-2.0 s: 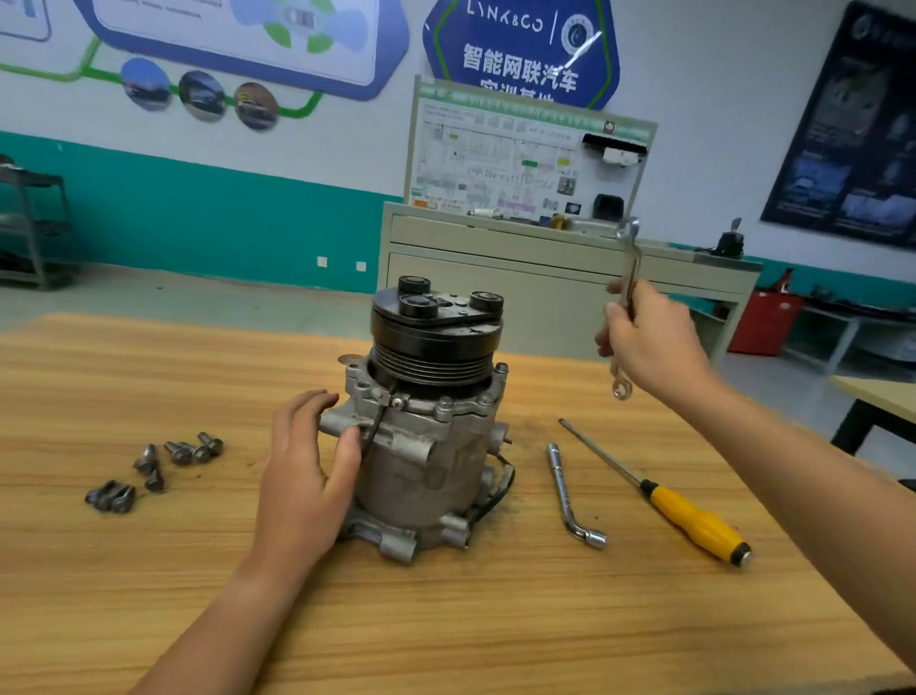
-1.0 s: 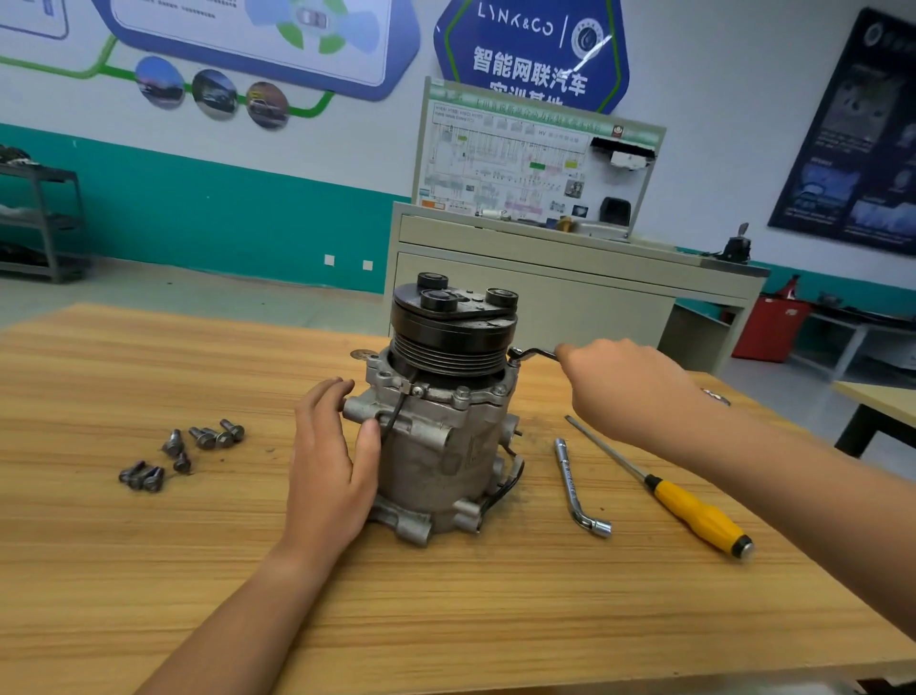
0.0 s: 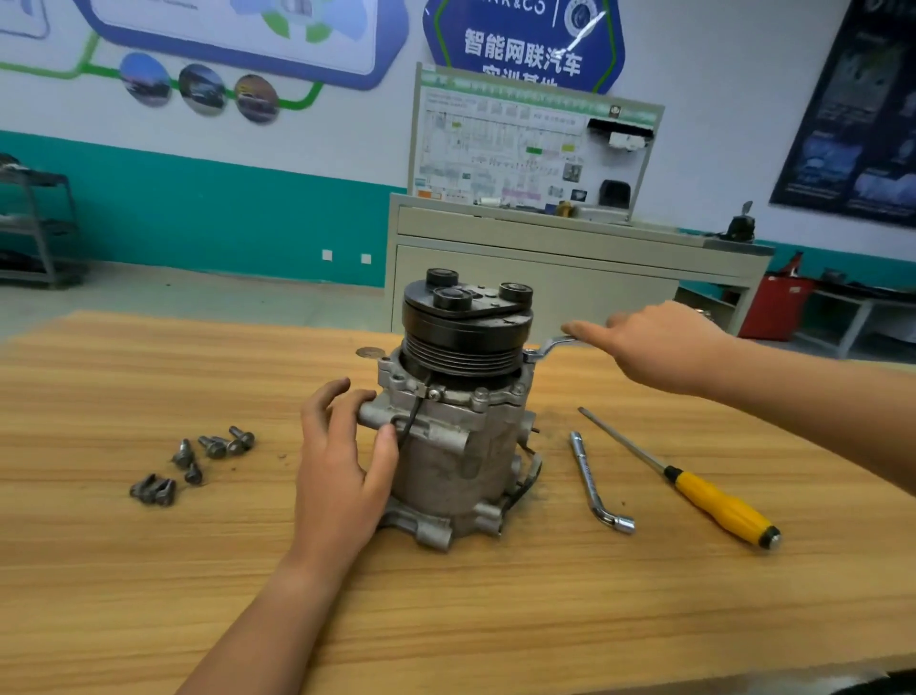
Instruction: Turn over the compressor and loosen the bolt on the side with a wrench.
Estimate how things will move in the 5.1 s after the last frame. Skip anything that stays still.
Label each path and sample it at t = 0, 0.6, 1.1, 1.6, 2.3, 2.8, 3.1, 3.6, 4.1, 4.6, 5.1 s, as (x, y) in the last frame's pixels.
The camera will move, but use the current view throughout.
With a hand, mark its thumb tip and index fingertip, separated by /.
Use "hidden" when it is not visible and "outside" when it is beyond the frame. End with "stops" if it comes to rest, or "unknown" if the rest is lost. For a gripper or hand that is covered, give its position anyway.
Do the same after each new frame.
silver offset ring wrench: (568, 340) (609, 334) (586, 373) (576, 356) (575, 344) (552, 314) (633, 360) (610, 406) (561, 380) (537, 357) (563, 403)
left hand: (390, 424)/(376, 388) (386, 422)/(381, 399) (383, 424)/(381, 390) (381, 420)/(371, 372) (389, 421)/(379, 378) (386, 422)/(375, 383) (374, 413)/(377, 388) (365, 422)/(386, 406) (369, 416)/(387, 400) (390, 421)/(377, 374) (391, 423)/(371, 373)
right hand: (610, 334)/(560, 302) (596, 340)/(593, 352) (618, 377)/(600, 377) (613, 365)/(594, 363) (619, 344)/(587, 331) (572, 305)/(556, 287) (626, 373)/(609, 366) (606, 402)/(572, 376) (607, 407)/(585, 391) (561, 341)/(538, 335) (586, 419)/(594, 422)

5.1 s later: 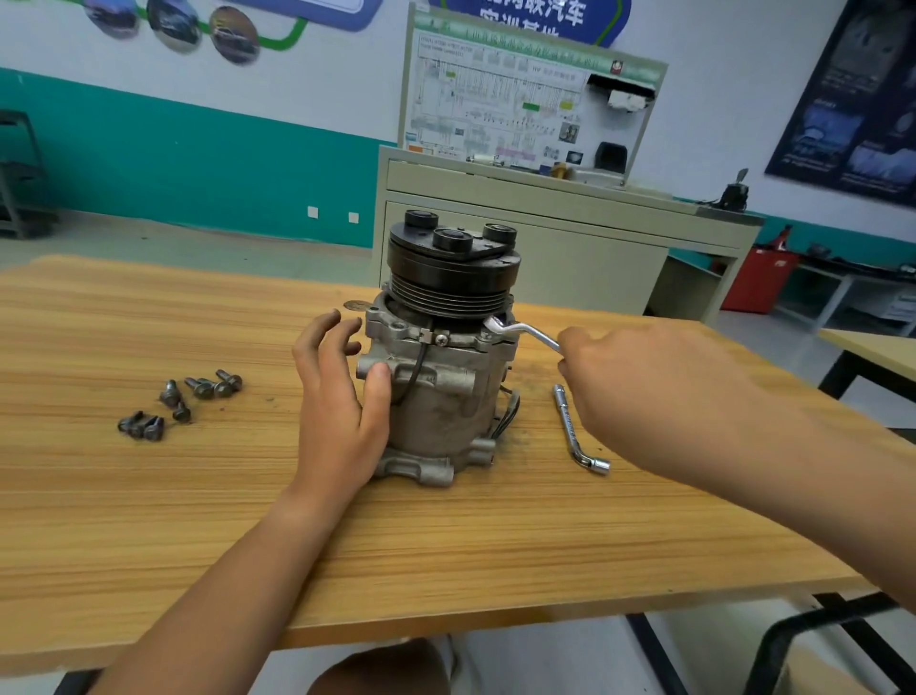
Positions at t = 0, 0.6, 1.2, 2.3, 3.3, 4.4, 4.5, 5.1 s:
silver offset ring wrench: (548, 341) (539, 326) (576, 290) (513, 309) (535, 328) (538, 325) (538, 318) (561, 320)
left hand: (379, 360)/(360, 313) (374, 359)/(358, 313) (385, 361)/(361, 309) (390, 363)/(368, 316) (372, 357)/(367, 355) stops
right hand: (570, 357)/(577, 359) (580, 328)/(569, 319) (579, 320)/(559, 283) (543, 308)/(515, 279) (585, 336)/(562, 333) (565, 334)/(562, 327) (578, 323)/(557, 312) (586, 340)/(568, 331)

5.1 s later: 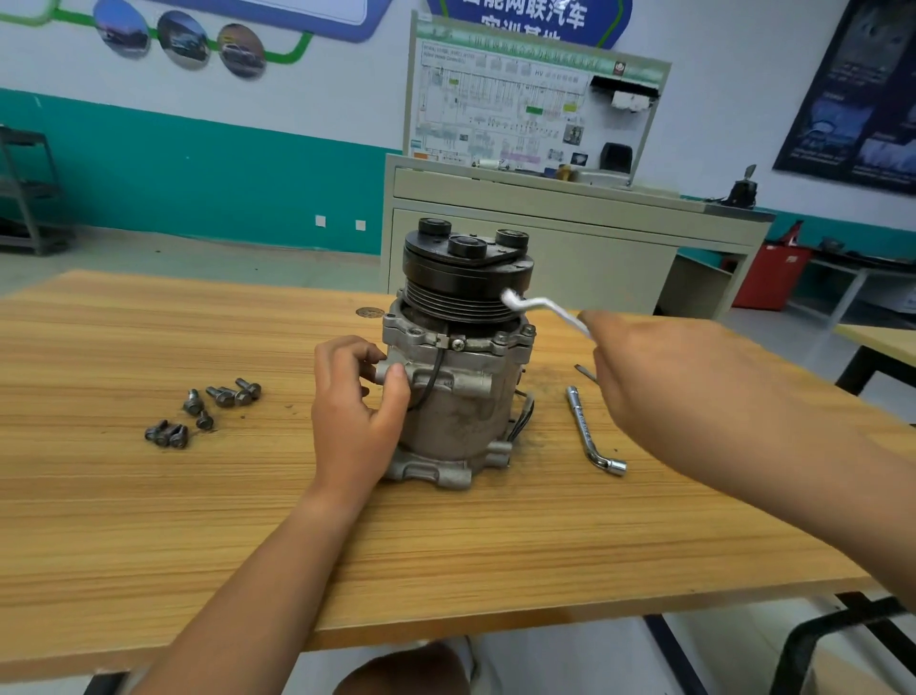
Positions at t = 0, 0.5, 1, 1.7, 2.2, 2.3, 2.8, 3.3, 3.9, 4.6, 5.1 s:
silver offset ring wrench: (575, 322) (547, 329) (540, 332) (596, 259) (537, 331) (532, 330) (522, 311) (580, 324) (550, 327) (578, 257) (539, 330)
right hand: (601, 342)/(583, 333) (583, 357)/(574, 354) (590, 345)/(539, 292) (581, 286)/(568, 278) (601, 353)/(558, 326) (595, 358)/(552, 327) (563, 299)/(533, 289) (601, 341)/(573, 322) (566, 349)/(589, 338) (570, 284)/(577, 288) (601, 339)/(572, 338)

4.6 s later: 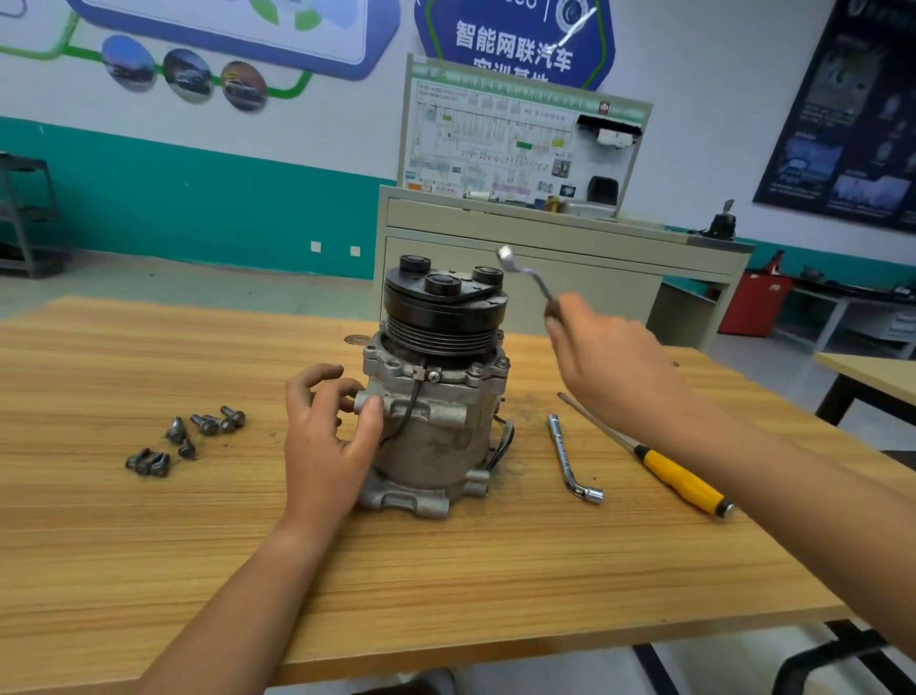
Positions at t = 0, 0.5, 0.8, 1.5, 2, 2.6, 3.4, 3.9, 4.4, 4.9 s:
silver offset ring wrench: (548, 295) (511, 364) (524, 354) (553, 367) (516, 368) (504, 337) (510, 367) (505, 342) (532, 373) (535, 356)
right hand: (541, 321)/(549, 324) (568, 373)/(542, 372) (566, 355)/(550, 351) (576, 380)/(557, 373) (566, 387)/(542, 382) (548, 335)/(529, 323) (572, 384)/(528, 360) (529, 333)/(519, 334) (580, 388)/(542, 370) (558, 364)/(574, 362)

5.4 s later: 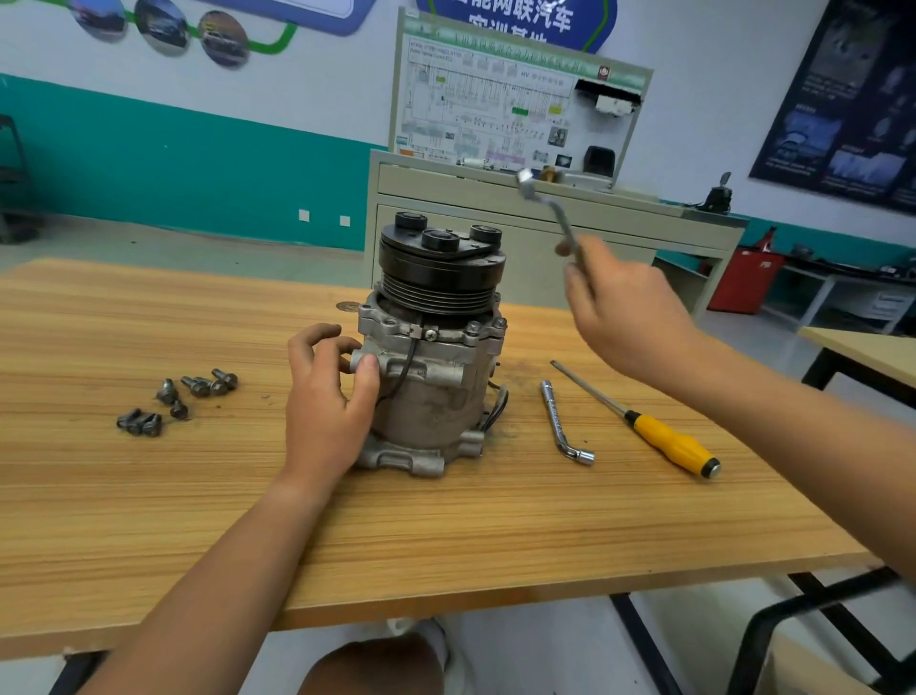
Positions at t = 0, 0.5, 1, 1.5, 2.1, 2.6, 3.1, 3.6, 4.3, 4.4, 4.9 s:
silver offset ring wrench: (571, 241) (514, 323) (502, 319) (505, 295) (537, 326) (526, 306) (570, 302) (525, 320) (523, 306) (512, 303) (574, 307)
left hand: (367, 356)/(363, 349) (368, 356)/(365, 350) (368, 357)/(365, 349) (369, 358)/(360, 366) (405, 367)/(375, 391) stops
right hand: (560, 267)/(551, 253) (564, 345)/(551, 354) (546, 322)/(500, 276) (529, 289)/(515, 276) (576, 340)/(552, 326) (559, 306)/(540, 296) (596, 323)/(582, 307) (575, 334)/(546, 306) (556, 305)/(529, 287) (541, 300)/(514, 286) (573, 329)/(555, 298)

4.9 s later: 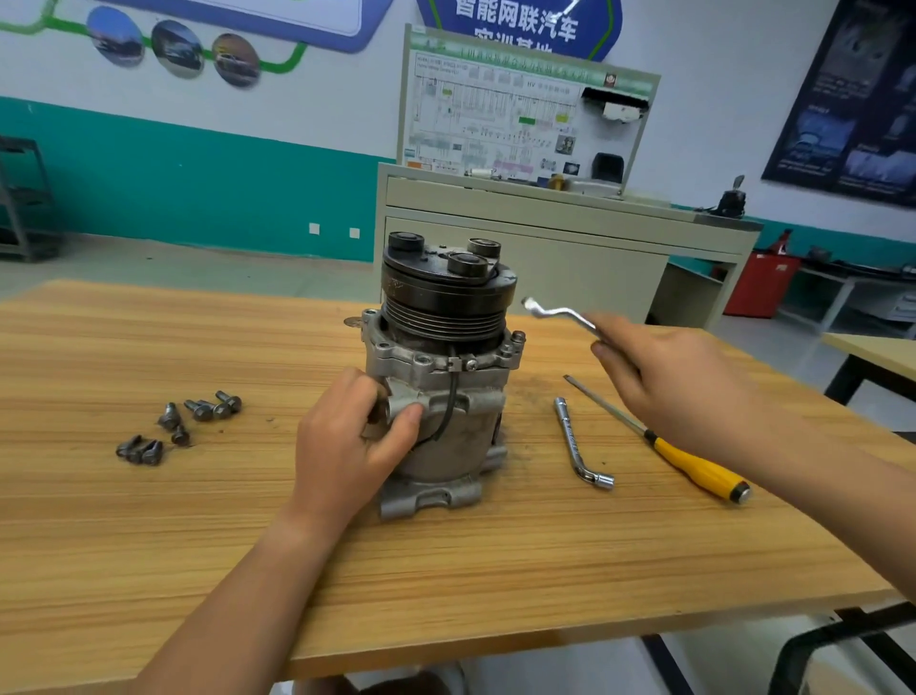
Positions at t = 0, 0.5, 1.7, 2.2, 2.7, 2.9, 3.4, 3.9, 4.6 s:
silver offset ring wrench: (588, 325) (545, 341) (583, 339) (546, 345) (535, 319) (523, 314) (585, 366) (543, 344) (545, 343)
right hand: (588, 349)/(568, 316) (604, 359)/(579, 344) (592, 353)/(561, 292) (570, 356)/(553, 292) (571, 315)/(539, 288) (544, 305)/(526, 291) (582, 368)/(570, 366) (591, 377)/(567, 319) (614, 358)/(564, 304)

